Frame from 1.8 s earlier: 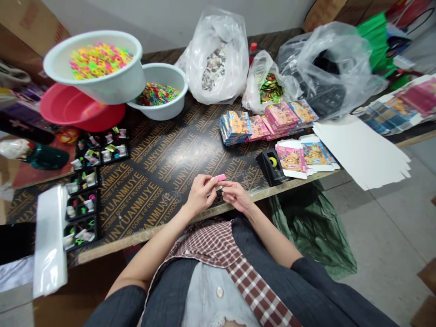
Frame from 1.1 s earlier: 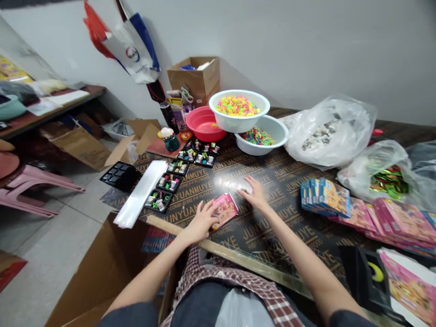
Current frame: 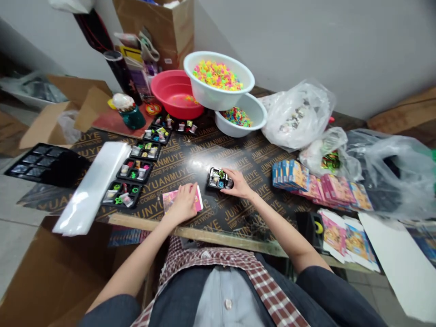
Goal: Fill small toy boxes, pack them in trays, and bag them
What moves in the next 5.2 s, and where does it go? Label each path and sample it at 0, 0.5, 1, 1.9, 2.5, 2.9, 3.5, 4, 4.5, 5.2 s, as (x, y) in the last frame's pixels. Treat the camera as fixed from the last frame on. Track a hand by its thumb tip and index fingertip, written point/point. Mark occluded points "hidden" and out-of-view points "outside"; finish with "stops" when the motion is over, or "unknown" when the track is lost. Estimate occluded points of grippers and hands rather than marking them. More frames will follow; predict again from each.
small pink toy box: (182, 201) (241, 208) (247, 214) (258, 215) (274, 228) (270, 230) (269, 233) (271, 233) (278, 235) (286, 224)
black tray of small toys: (220, 180) (252, 209) (262, 213) (263, 216) (263, 219) hidden hidden hidden hidden hidden
left hand: (192, 206)/(201, 183) (235, 222)/(242, 191) (246, 224)/(255, 199) (254, 223)/(259, 195) (268, 233)/(271, 208) (254, 213)/(254, 208) (252, 216)/(251, 216) (257, 220)/(251, 219) (256, 223)/(262, 217) (263, 215)/(271, 217)
right hand: (220, 189)/(220, 167) (253, 223)/(255, 196) (263, 226)/(269, 198) (267, 212)/(263, 209) (268, 216)/(266, 196) (266, 211)/(263, 211) (271, 218)/(269, 220) (269, 220)/(267, 219) (271, 230)/(271, 225) (332, 245)/(330, 248)

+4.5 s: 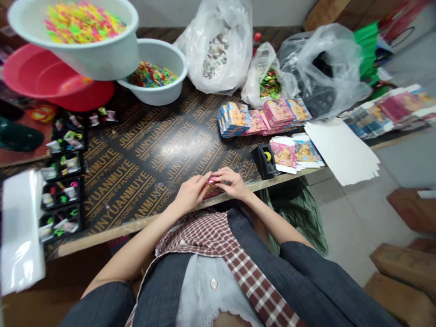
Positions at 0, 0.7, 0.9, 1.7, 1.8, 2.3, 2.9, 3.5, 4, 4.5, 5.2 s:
small pink toy box: (212, 186) (216, 173) (217, 174) (217, 174) (218, 174) (219, 177) (210, 165) (278, 109) stops
small pink toy box: (283, 154) (283, 154) (283, 154) (283, 154) (283, 154) (283, 154) (283, 154) (283, 154) (282, 150) (234, 163) (204, 190)
left hand: (204, 184)/(209, 176) (209, 173)/(218, 171) (208, 174)/(218, 171) (210, 174)/(216, 168) (211, 175)/(216, 169) (217, 178)/(219, 179) (208, 167)/(196, 157) (203, 169)/(203, 161) (204, 169)/(204, 161) (204, 163)/(216, 158) (208, 199)/(210, 176)
right hand: (214, 184)/(213, 180) (277, 167)/(277, 170) (277, 174)/(277, 178) (227, 179)/(218, 177) (222, 178)/(213, 177) (226, 170)/(215, 184) (211, 179)/(220, 154) (267, 120)/(279, 112) (277, 154)/(289, 148) (246, 152)/(260, 134) (195, 185)/(207, 178)

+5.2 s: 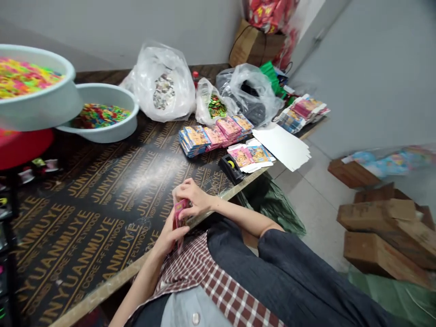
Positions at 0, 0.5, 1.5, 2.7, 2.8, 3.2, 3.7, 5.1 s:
small pink toy box: (180, 216) (176, 212) (169, 200) (173, 210) (172, 210) (172, 209) (174, 212) (197, 190)
left hand: (186, 224)/(184, 199) (176, 225)/(179, 202) (167, 203)/(170, 202) (166, 203)/(168, 203) (168, 205)/(169, 200) (168, 204)/(170, 204) (172, 215)/(172, 215) (187, 195)/(195, 186)
right hand: (169, 215)/(181, 203) (172, 217)/(182, 208) (180, 188)/(182, 186) (180, 197)/(176, 199) (183, 194)/(179, 197) (182, 195)/(182, 197) (186, 205)/(183, 206) (244, 179)/(244, 183)

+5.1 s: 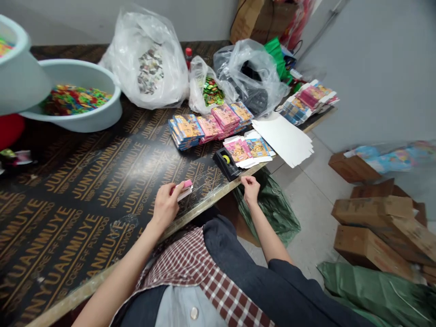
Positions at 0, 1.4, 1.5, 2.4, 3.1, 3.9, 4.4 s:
small pink toy box: (184, 189) (138, 214) (140, 214) (118, 224) (148, 202) (165, 203) (175, 206)
black tray of small toys: (15, 158) (15, 158) (15, 158) (89, 172) (169, 192) hidden hidden
left hand: (175, 192)/(184, 183) (146, 214)/(141, 199) (161, 210)/(148, 189) (134, 223)/(129, 198) (162, 212)/(143, 186) (180, 206)/(171, 183) (162, 197)/(168, 196)
right hand: (240, 175)/(240, 179) (77, 183)/(71, 160) (51, 183)/(37, 156) (103, 184)/(78, 159) (177, 202)/(158, 180) (177, 193)/(175, 191) (172, 187)/(175, 180)

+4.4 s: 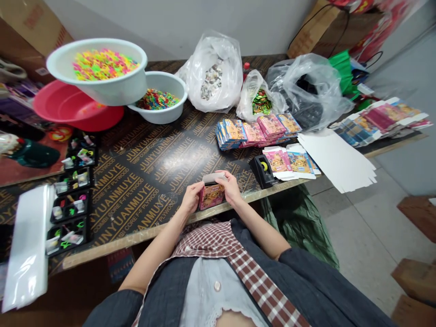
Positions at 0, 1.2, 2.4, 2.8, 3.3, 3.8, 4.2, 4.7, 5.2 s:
small pink toy box: (212, 193) (210, 197) (228, 180) (232, 180) (233, 180) (231, 186) (221, 179) (252, 125) (255, 126)
left hand: (205, 182)/(208, 184) (204, 192)/(204, 195) (223, 182)/(236, 177) (226, 181)/(235, 175) (226, 182)/(232, 178) (233, 195)/(236, 193) (220, 179)/(210, 172) (207, 188)/(203, 180) (198, 199)/(197, 192)
right hand: (213, 177)/(215, 173) (212, 186)/(212, 187) (277, 181)/(275, 183) (278, 183)/(276, 188) (235, 182)/(227, 183) (240, 182)/(232, 189) (219, 189)/(230, 167) (243, 127)/(255, 116) (330, 159)/(332, 162)

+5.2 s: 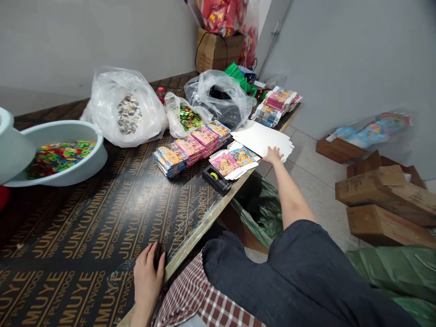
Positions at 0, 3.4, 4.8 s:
large white flat carton: (263, 140) (113, 254) (157, 234)
left hand: (162, 253)/(159, 243) (113, 277)/(99, 283) (119, 232)/(108, 229)
right hand: (260, 148)/(262, 150) (222, 174)/(219, 162) (152, 201)/(153, 189)

